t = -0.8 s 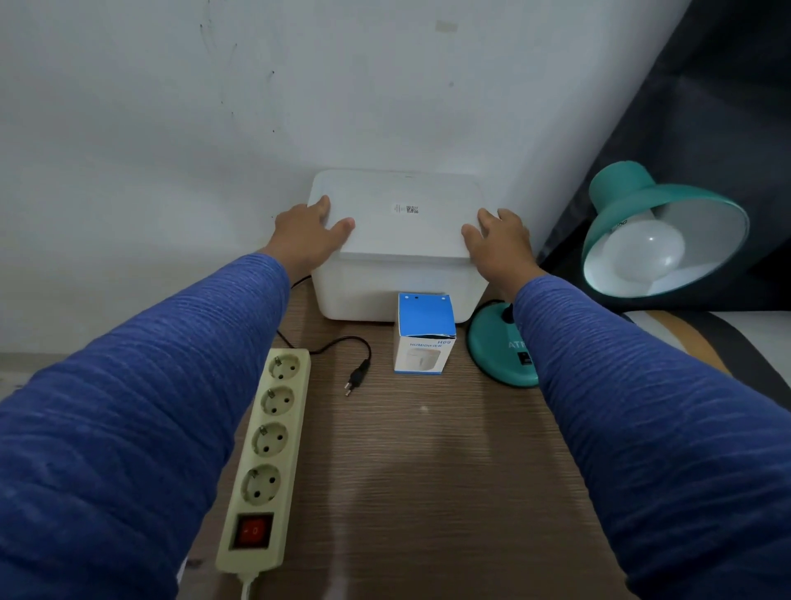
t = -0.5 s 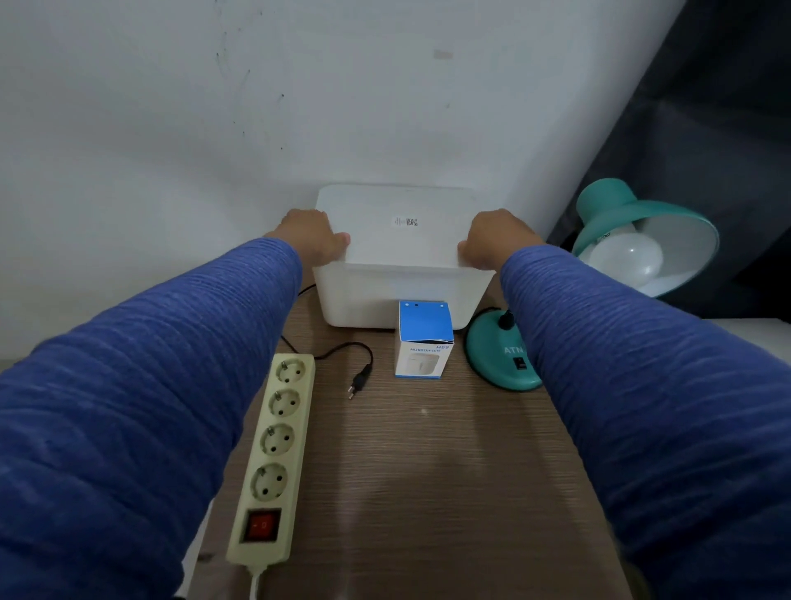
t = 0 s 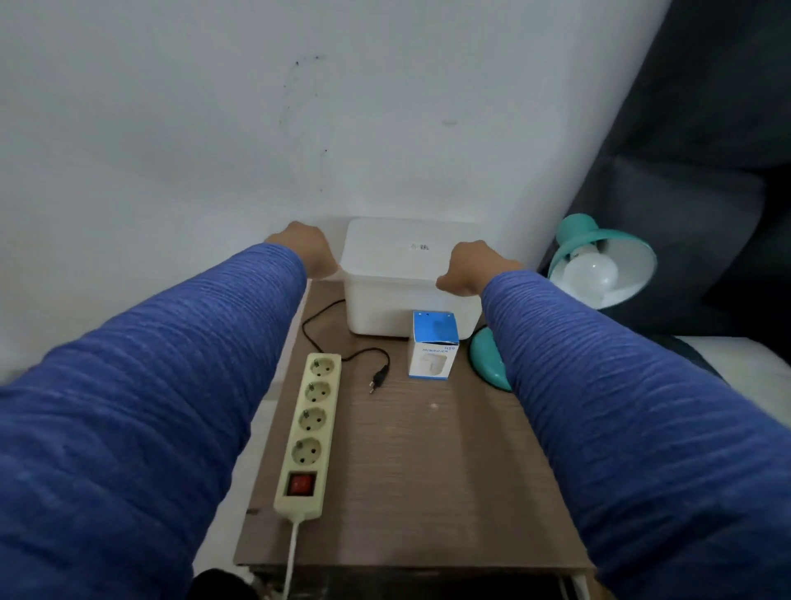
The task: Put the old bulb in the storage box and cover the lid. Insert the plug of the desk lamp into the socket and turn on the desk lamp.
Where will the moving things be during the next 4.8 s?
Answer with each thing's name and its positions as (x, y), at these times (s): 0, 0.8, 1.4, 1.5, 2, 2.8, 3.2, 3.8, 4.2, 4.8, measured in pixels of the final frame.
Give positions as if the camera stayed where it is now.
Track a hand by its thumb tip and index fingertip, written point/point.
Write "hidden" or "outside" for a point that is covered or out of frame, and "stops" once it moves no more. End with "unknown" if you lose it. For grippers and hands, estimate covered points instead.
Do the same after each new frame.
black lamp plug: (379, 376) (381, 375) (378, 386) (374, 385) (350, 363) (319, 382) (318, 390) stops
left hand: (328, 261)/(306, 254) (343, 439)/(299, 385) (342, 438)/(297, 383) (341, 438)/(298, 383) (340, 436)/(296, 383) (338, 436)/(294, 383) (338, 436)/(294, 384) (336, 413)/(301, 370) (426, 400)/(414, 379) (502, 385)/(493, 364)
right hand: (451, 279)/(458, 278) (369, 380)/(374, 363) (378, 385)/(377, 373) (371, 385)/(378, 368) (343, 362)/(354, 340) (312, 386)/(312, 384) (312, 382)/(310, 381) (390, 413)/(382, 402) (473, 415)/(477, 410) (533, 389)/(525, 364)

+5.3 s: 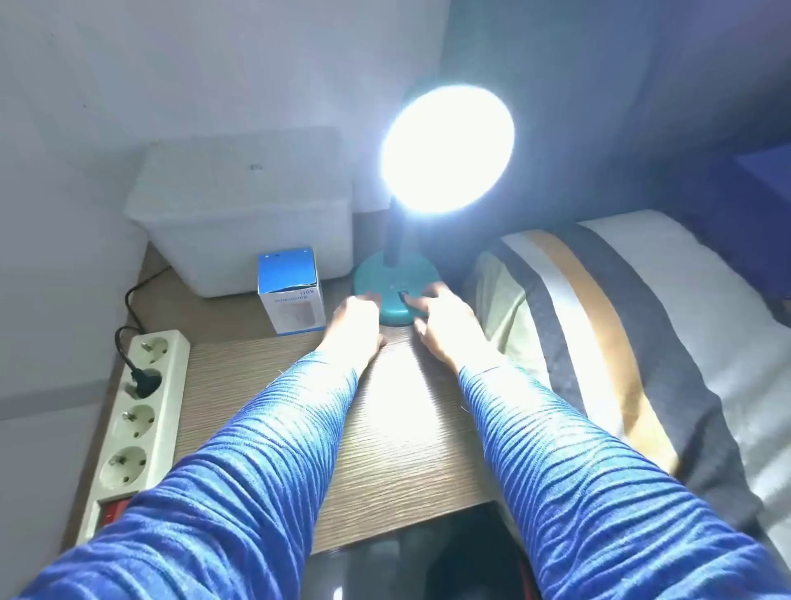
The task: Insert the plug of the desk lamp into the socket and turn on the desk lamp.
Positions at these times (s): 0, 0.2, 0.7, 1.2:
left hand: (382, 337)/(374, 307) (376, 339)/(376, 308) (376, 339)/(376, 290) (376, 341)/(376, 293)

